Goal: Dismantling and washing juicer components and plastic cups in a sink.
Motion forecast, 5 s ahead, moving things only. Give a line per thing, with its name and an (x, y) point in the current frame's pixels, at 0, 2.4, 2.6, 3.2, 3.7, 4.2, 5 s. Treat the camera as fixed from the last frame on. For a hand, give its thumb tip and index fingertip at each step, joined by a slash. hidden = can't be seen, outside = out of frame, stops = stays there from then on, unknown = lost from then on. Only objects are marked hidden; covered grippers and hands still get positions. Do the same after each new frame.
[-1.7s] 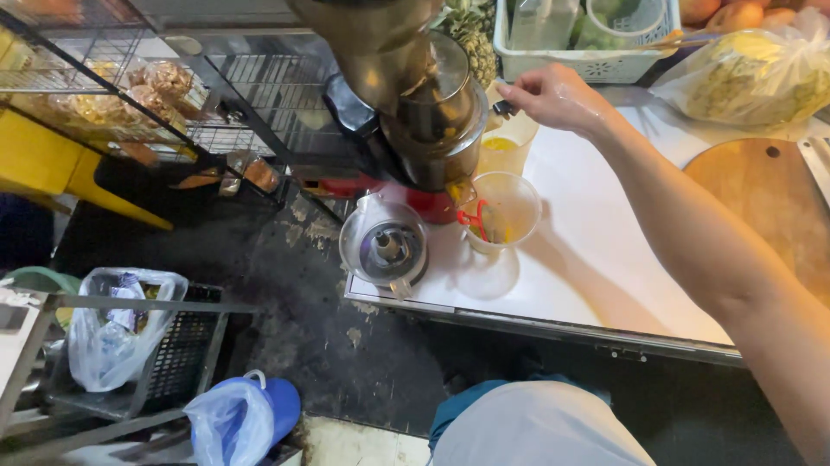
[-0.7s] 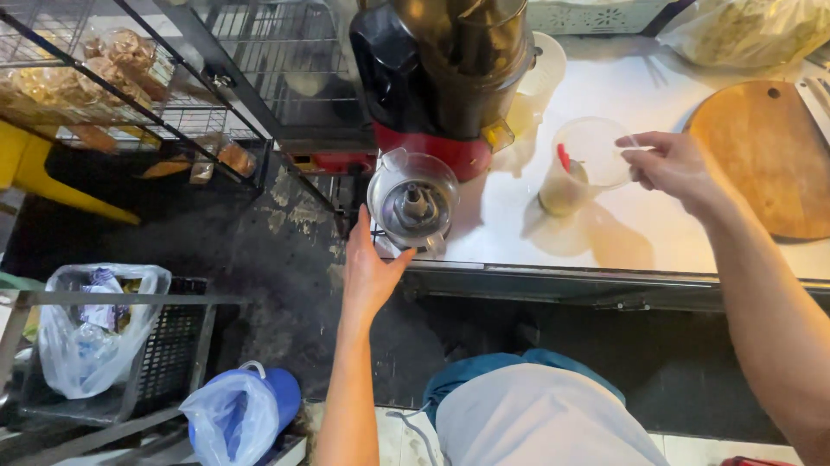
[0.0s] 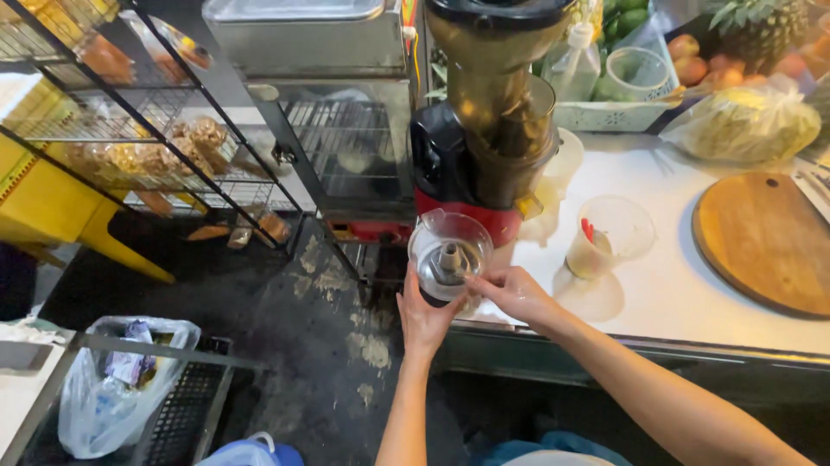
clear citrus juicer jug: (450, 252) (72, 370) outside outside outside stops
smoky translucent juicer feed hopper: (499, 71) (180, 170) (115, 196) outside outside outside outside
left hand: (466, 298)/(410, 260) (37, 414)/(68, 394) outside/(1, 414) outside outside outside outside
right hand: (472, 280)/(469, 291) (164, 173)/(180, 188) (128, 199)/(146, 215) outside outside outside outside

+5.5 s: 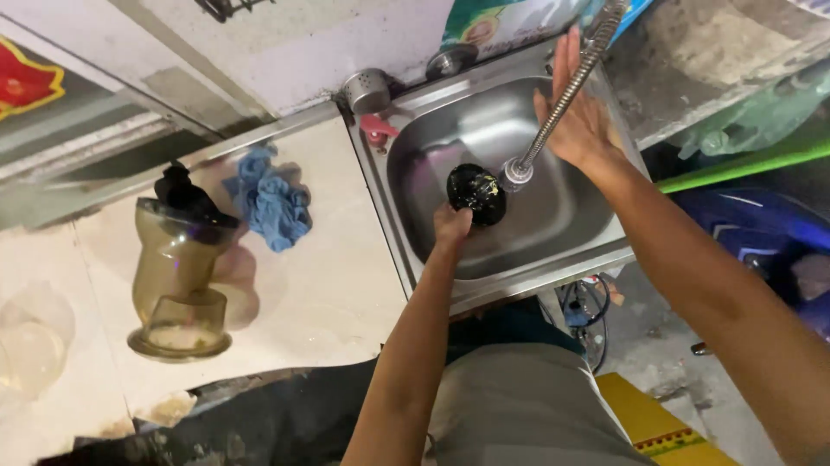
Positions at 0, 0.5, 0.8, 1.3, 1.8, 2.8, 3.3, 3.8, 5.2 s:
black slotted strainer ring: (476, 194) (485, 201) (461, 203) (454, 199) (440, 204) (444, 215) stops
black juicer reamer cone: hidden hidden hidden hidden hidden (442, 199) (475, 205) (458, 192) (455, 192)
blue cleaning cloth: (270, 198) (270, 198) (270, 198) (270, 198) (270, 198) (270, 198) (270, 198) (270, 198) (372, 219)
left hand: (465, 210)/(465, 202) (461, 190)/(466, 193) (443, 190)/(448, 198) (430, 184)/(420, 186) (452, 184)/(460, 191) (428, 201)/(438, 188) (439, 194)/(459, 199) (436, 192)/(466, 175) (392, 197)/(415, 189)
right hand: (537, 95)/(566, 34) (498, 201)/(484, 162) (465, 215)/(456, 182) (467, 183)/(472, 188) (474, 204)/(466, 188) (432, 212)/(425, 190) (507, 186)/(506, 184) (511, 202)/(504, 194) (378, 228)/(365, 205)

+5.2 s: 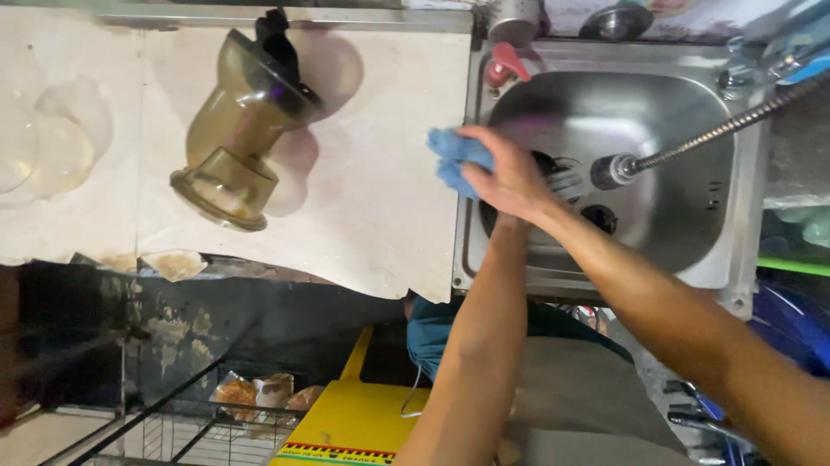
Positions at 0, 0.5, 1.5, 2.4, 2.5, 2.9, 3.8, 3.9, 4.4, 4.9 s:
black juicer reamer cone: (542, 168) (532, 168) (532, 171) (534, 170) (538, 168) (542, 172) (531, 183) (530, 181) (514, 183) (522, 178)
blue cleaning cloth: (459, 158) (568, 177) (573, 199) (544, 188) (544, 193) (551, 219) (580, 205) (574, 194) (557, 191) (570, 205)
left hand: (476, 146)/(501, 148) (508, 147)/(529, 150) (496, 149)/(524, 152) (508, 144)/(534, 159) (512, 142)/(537, 160) (510, 136)/(552, 152) (529, 152)/(531, 171) (520, 155)/(528, 163) (495, 160)/(521, 159) (493, 155)/(530, 153)
right hand: (472, 167)/(467, 138) (577, 169)/(575, 167) (573, 198)/(573, 187) (547, 184)/(553, 168) (547, 187)/(549, 170) (557, 221)/(554, 221) (586, 191)/(586, 187) (578, 188)/(579, 180) (562, 186)/(564, 177) (589, 186)/(580, 186)

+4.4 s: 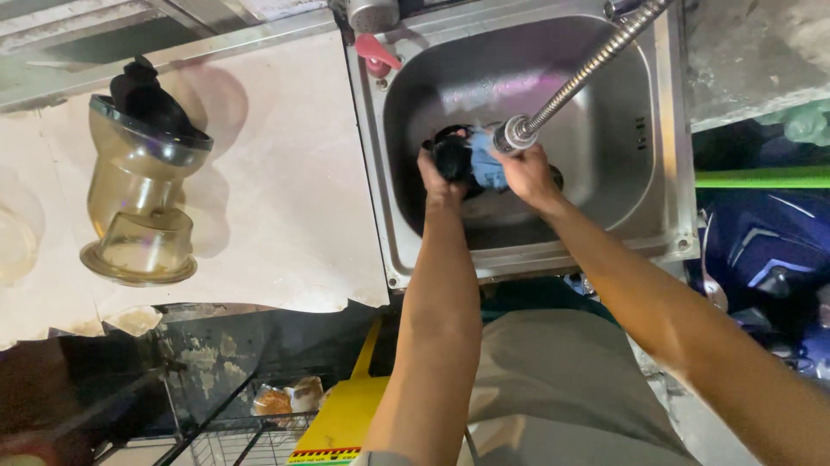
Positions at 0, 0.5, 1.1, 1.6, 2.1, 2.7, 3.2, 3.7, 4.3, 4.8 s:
black juicer reamer cone: (453, 158) (457, 152) (452, 142) (457, 138) (458, 135) (502, 165) (411, 133) (193, 385) (345, 247) hidden
blue cleaning cloth: (486, 160) (505, 171) (481, 167) (478, 166) (471, 167) (531, 174) (515, 193) (532, 175) (511, 183) (493, 191)
left hand: (427, 140)/(452, 132) (422, 135)/(458, 124) (423, 134)/(458, 121) (425, 130)/(450, 120) (425, 128)/(454, 122) (492, 129)/(498, 128) (435, 150)/(398, 105) (179, 411)/(178, 386) (323, 247)/(328, 253) (295, 240)/(301, 221)
right hand: (488, 155)/(489, 145) (517, 147)/(510, 149) (485, 156)/(484, 144) (483, 169)/(478, 158) (470, 171)/(466, 158) (536, 147)/(538, 146) (508, 173)/(509, 166) (509, 170)/(519, 150) (515, 165)/(523, 146) (466, 189)/(486, 158)

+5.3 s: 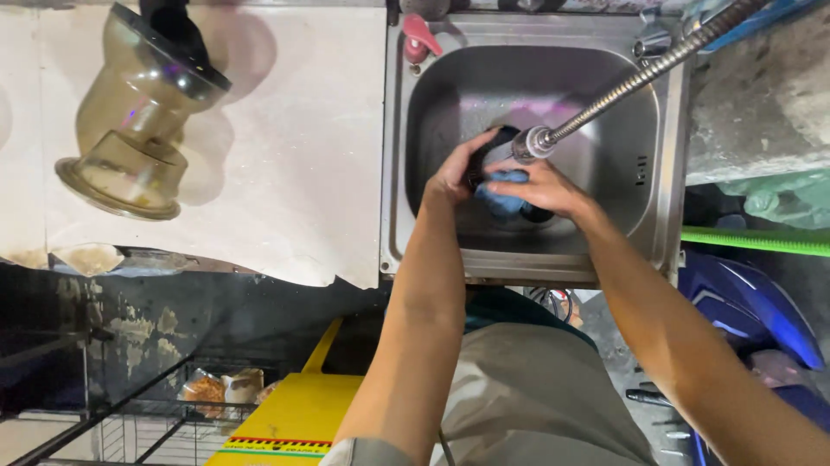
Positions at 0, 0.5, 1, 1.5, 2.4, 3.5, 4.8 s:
black slotted strainer ring: (497, 162) (496, 163) (487, 163) (500, 143) (491, 148) (490, 134) (474, 162)
blue cleaning cloth: (503, 192) (528, 175) (487, 134) (485, 171) (501, 121) (523, 192) (527, 193)
left hand: (494, 129)/(510, 137) (481, 135)/(498, 145) (470, 138)/(502, 147) (469, 133)/(497, 147) (480, 160)/(467, 128) (467, 148)/(476, 146) (434, 138)/(446, 158)
right hand: (496, 184)/(492, 170) (533, 182)/(527, 165) (489, 135)/(493, 120) (478, 160)/(480, 145) (506, 132)/(500, 114) (514, 169)/(515, 157) (518, 172)/(509, 159)

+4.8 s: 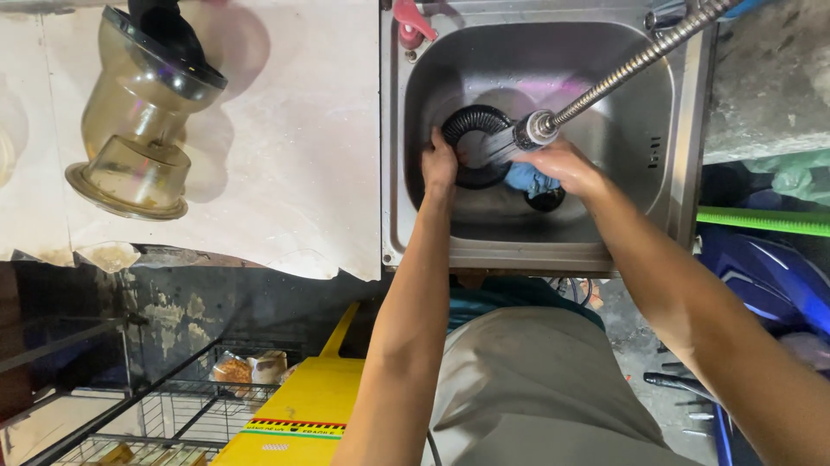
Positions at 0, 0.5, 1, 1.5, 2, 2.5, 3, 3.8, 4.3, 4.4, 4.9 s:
black slotted strainer ring: (477, 146) (497, 139) (483, 135) (477, 138) (483, 138) (499, 149) (492, 156) (483, 153) (479, 148) (474, 144) (489, 135)
blue cleaning cloth: (529, 179) (533, 183) (537, 181) (513, 164) (514, 111) (541, 115) (508, 129) (504, 144) (540, 188) (529, 184) (540, 167)
left hand: (433, 124)/(448, 144) (466, 111)/(494, 115) (448, 117)/(474, 119) (449, 119)/(464, 117) (457, 125)/(463, 133) (469, 117)/(478, 123) (457, 123)/(467, 134) (453, 121)/(465, 134) (441, 136)/(456, 131) (435, 139)/(453, 129) (491, 120)/(469, 121)
right hand: (518, 158)/(510, 144) (518, 186)/(514, 165) (530, 171)/(531, 153) (514, 163)/(521, 148) (507, 118)/(508, 103) (542, 116)/(543, 104) (491, 119)/(502, 109) (493, 136)/(498, 128) (525, 165)/(516, 163) (517, 160)/(507, 155) (526, 148)/(520, 139)

